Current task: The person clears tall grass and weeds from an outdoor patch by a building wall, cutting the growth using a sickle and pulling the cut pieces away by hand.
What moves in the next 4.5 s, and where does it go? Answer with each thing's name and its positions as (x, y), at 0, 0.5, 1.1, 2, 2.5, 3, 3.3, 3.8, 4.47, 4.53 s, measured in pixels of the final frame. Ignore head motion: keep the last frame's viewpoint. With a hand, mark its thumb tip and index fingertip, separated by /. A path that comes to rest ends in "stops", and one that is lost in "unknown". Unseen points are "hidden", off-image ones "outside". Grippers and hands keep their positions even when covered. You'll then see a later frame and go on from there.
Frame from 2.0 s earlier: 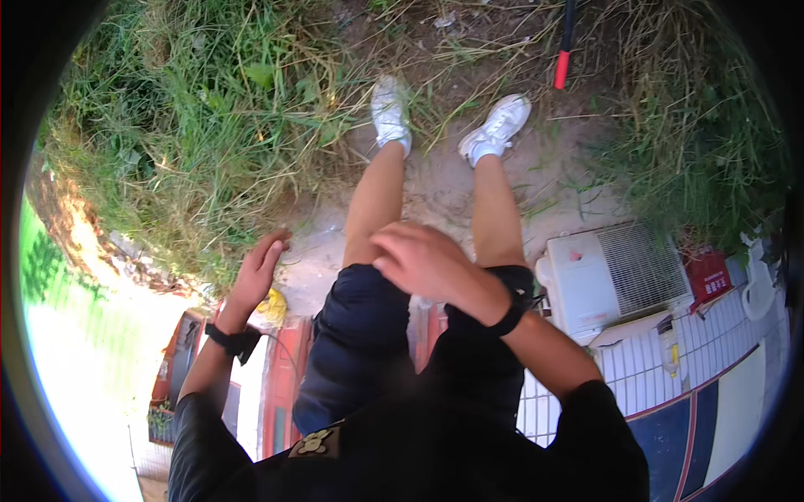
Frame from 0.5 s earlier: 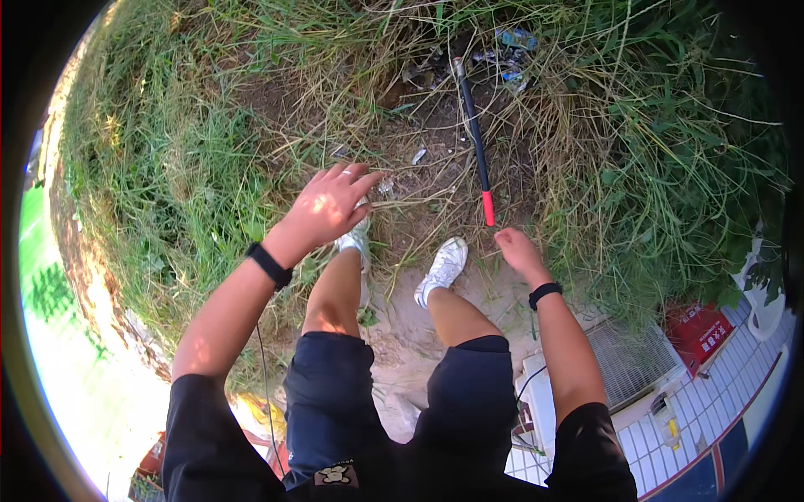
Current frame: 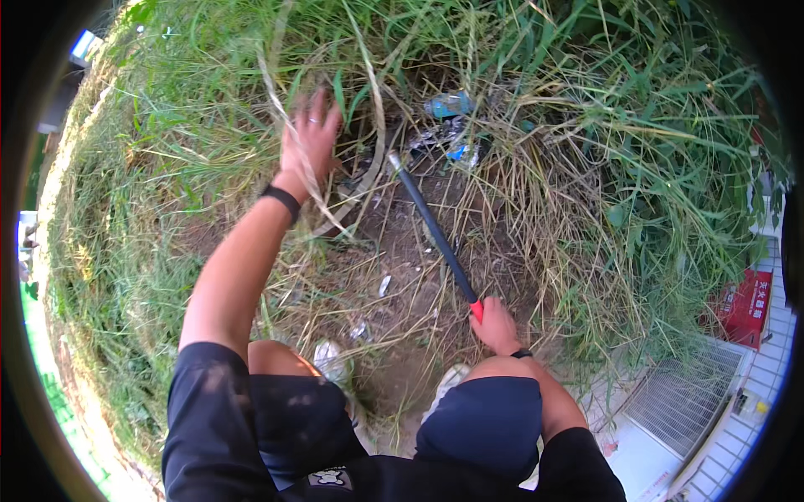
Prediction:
sickle with black shaft and red grip: (433, 228) (468, 233) (461, 214) (452, 195) (462, 217) (459, 196) (458, 141) (557, 285) (481, 236) (476, 228)
bunch of green and dry grass stalks: (320, 136) (300, 116) (303, 117) (307, 147) (309, 147) (311, 137) (318, 130) (365, 127) (339, 138) (338, 139)
left hand: (333, 162)/(336, 100) (308, 145)/(297, 134) (293, 140)/(285, 140) (294, 162)/(289, 157) (292, 162)/(285, 157) (299, 163)/(277, 138) (318, 160)/(288, 117) (382, 163)/(346, 125) (339, 175)/(322, 134) (337, 176)/(320, 136)
right hand: (472, 317)/(485, 307) (497, 323)/(503, 324) (492, 314)/(487, 328) (494, 287)/(493, 308) (500, 299)/(498, 319) (476, 294)/(478, 304) (481, 275)/(476, 290) (524, 373)/(522, 383) (507, 309)/(520, 309) (504, 300)/(517, 300)

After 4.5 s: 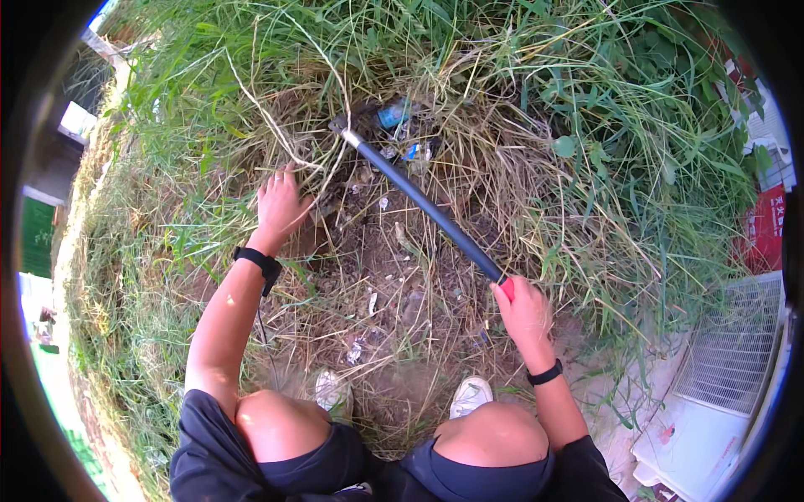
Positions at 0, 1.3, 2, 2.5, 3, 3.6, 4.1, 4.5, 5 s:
sickle with black shaft and red grip: (423, 203) (476, 235) (473, 344) (496, 406) (524, 399) (510, 372) (510, 370) (515, 361) (532, 346)
bunch of green and dry grass stalks: (299, 163) (323, 155) hidden hidden hidden hidden hidden hidden hidden
clump of dry straw-colored grass: (502, 182) (502, 182) (502, 182) (526, 228) (644, 147) (558, 66) (527, 75) (563, 92) outside
left hand: (305, 197)/(283, 163) (344, 203)/(325, 179) (445, 216)/(437, 211) (494, 280)/(496, 276) (583, 165)/(617, 161) (490, 47)/(514, 21) (416, 70)/(428, 29) (419, 106)/(432, 57) (399, 174)/(423, 131)
right hand: (492, 287)/(510, 286) (503, 349)/(503, 349) (506, 441)/(514, 434) (507, 485)/(516, 487) (498, 484)/(503, 491) (514, 464)/(520, 466) (516, 459)/(524, 461) (522, 454)/(530, 454) (554, 438)/(556, 436)

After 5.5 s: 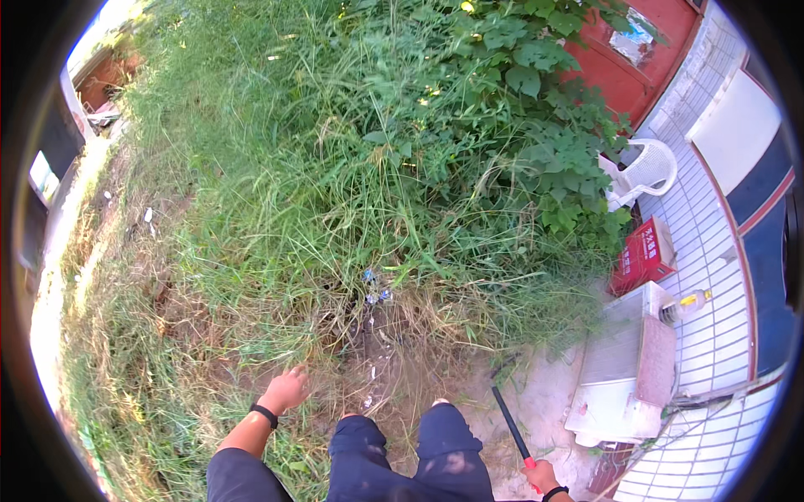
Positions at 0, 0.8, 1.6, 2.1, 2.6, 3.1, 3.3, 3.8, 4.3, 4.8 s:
sickle with black shaft and red grip: (509, 420) (596, 371) (501, 224) (456, 123) (330, 66) (482, 154) (489, 147) (504, 175) (483, 210) (469, 264)
long thin green weed stalks: hidden hidden (317, 136) (273, 187) (313, 181) (300, 195) (318, 209) (330, 196) (369, 202) (338, 242)
left hand: (310, 391)/(307, 377) (333, 323)/(340, 293) (310, 164)/(296, 173) (262, 246)/(252, 238) (319, 213)/(312, 226) (296, 224)/(291, 237) (317, 237)/(312, 250) (337, 235)/(329, 235) (365, 243)/(362, 227) (335, 280)/(330, 288)
right hand: (521, 470)/(528, 476) (541, 464)/(538, 473) (569, 315)/(573, 319) (520, 193)/(529, 211) (348, 89)/(361, 105) (517, 188)/(532, 204) (534, 204)/(546, 213) (534, 268)/(542, 274) (462, 307)/(465, 317) (416, 388)/(418, 400)

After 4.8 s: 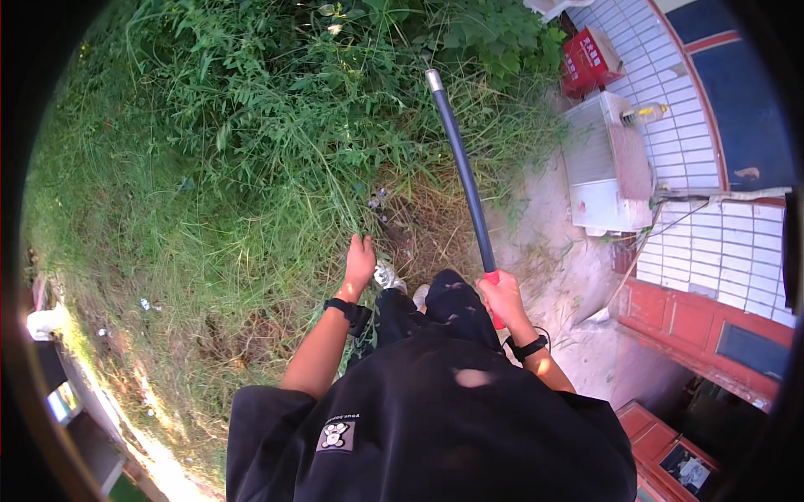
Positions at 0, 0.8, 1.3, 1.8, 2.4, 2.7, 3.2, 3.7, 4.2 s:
sickle with black shaft and red grip: (466, 176) (492, 252) (451, 177) (473, 162) (510, 165) (411, 111) (226, 120) (410, 156) (433, 147)
bunch of tall green grass: hidden hidden hidden hidden (262, 101) (250, 150) (248, 188) (318, 231) (340, 379)
left hand: (367, 235)/(364, 240) (320, 202)/(272, 170) (425, 136)/(399, 109) (362, 132)/(342, 123) (277, 124)/(258, 117) (263, 170)/(263, 185) (261, 209)/(269, 219) (322, 268)/(321, 275) (352, 430)/(348, 430)
right hand: (478, 282)/(483, 289) (510, 342)/(512, 343) (502, 269)/(507, 271) (530, 236)/(535, 238) (586, 235)/(594, 236) (508, 176)/(521, 182) (278, 105)/(305, 104) (488, 177)/(511, 187) (506, 185)/(521, 202)

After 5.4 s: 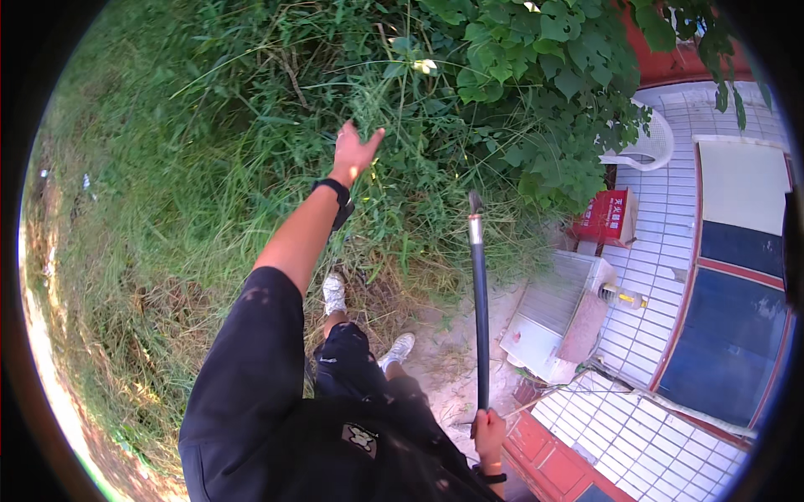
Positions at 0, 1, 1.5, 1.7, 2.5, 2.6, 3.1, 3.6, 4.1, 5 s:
sickle with black shaft and red grip: (481, 314) (421, 199) (453, 187) (473, 318) (499, 358) (518, 357) (529, 347) (487, 226) (445, 168) (530, 290)
bunch of leafy green weeds: (371, 113) (342, 160) (324, 170) (353, 222) (377, 242) (405, 222) (408, 190) (392, 210) (384, 232) (346, 350)
left hand: (397, 142)/(364, 131) (345, 192)/(346, 196) (318, 204)/(317, 200) (324, 242)/(320, 241) (375, 267)/(369, 262) (388, 233)/(383, 222) (406, 197)/(392, 190) (380, 249)/(380, 243) (379, 269)/(377, 267) (320, 392)/(312, 387)
right hand: (482, 414)/(481, 429) (466, 311)/(471, 330) (479, 260)/(480, 286) (497, 386)/(496, 406) (499, 434)/(493, 448) (505, 435)/(497, 449) (486, 441)/(477, 454) (517, 325)/(521, 339) (492, 213)/(501, 228) (550, 343)/(551, 357)

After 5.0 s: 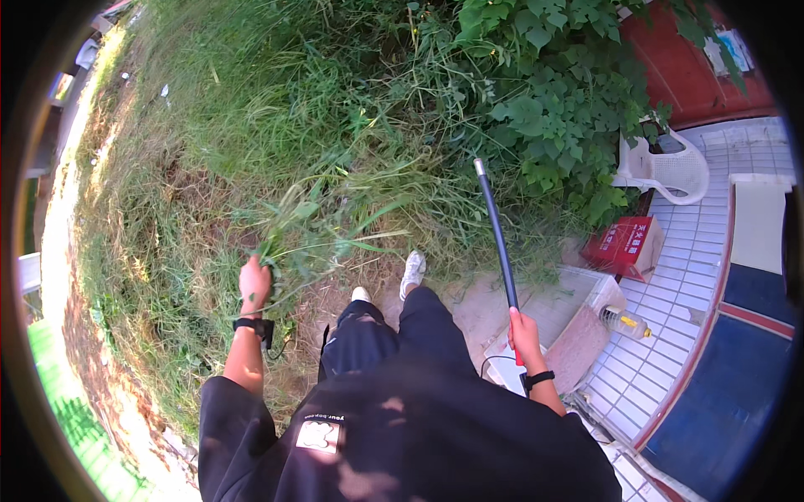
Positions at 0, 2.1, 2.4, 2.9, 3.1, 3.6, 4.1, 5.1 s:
sickle with black shaft and red grip: (499, 238) (505, 299) (526, 253) (408, 168) (481, 208) (477, 213) (448, 312) (324, 267)
handful of mixed long grass: hidden (406, 209) (389, 204) (384, 195) (402, 201) (402, 202) (357, 249) (247, 359)
left hand: (262, 265)/(259, 260) (407, 221)/(404, 228) (396, 217)/(395, 221) (388, 218)/(383, 215) (387, 225)/(382, 219) (378, 233)/(374, 224) (309, 278)/(309, 267) (247, 392)/(228, 387)
right hand: (512, 309)/(510, 329) (532, 340)/(537, 351) (549, 323)/(551, 334) (438, 192)/(449, 207) (506, 250)/(514, 266) (503, 259)/(506, 277) (475, 390)/(474, 405) (370, 335)/(380, 355)

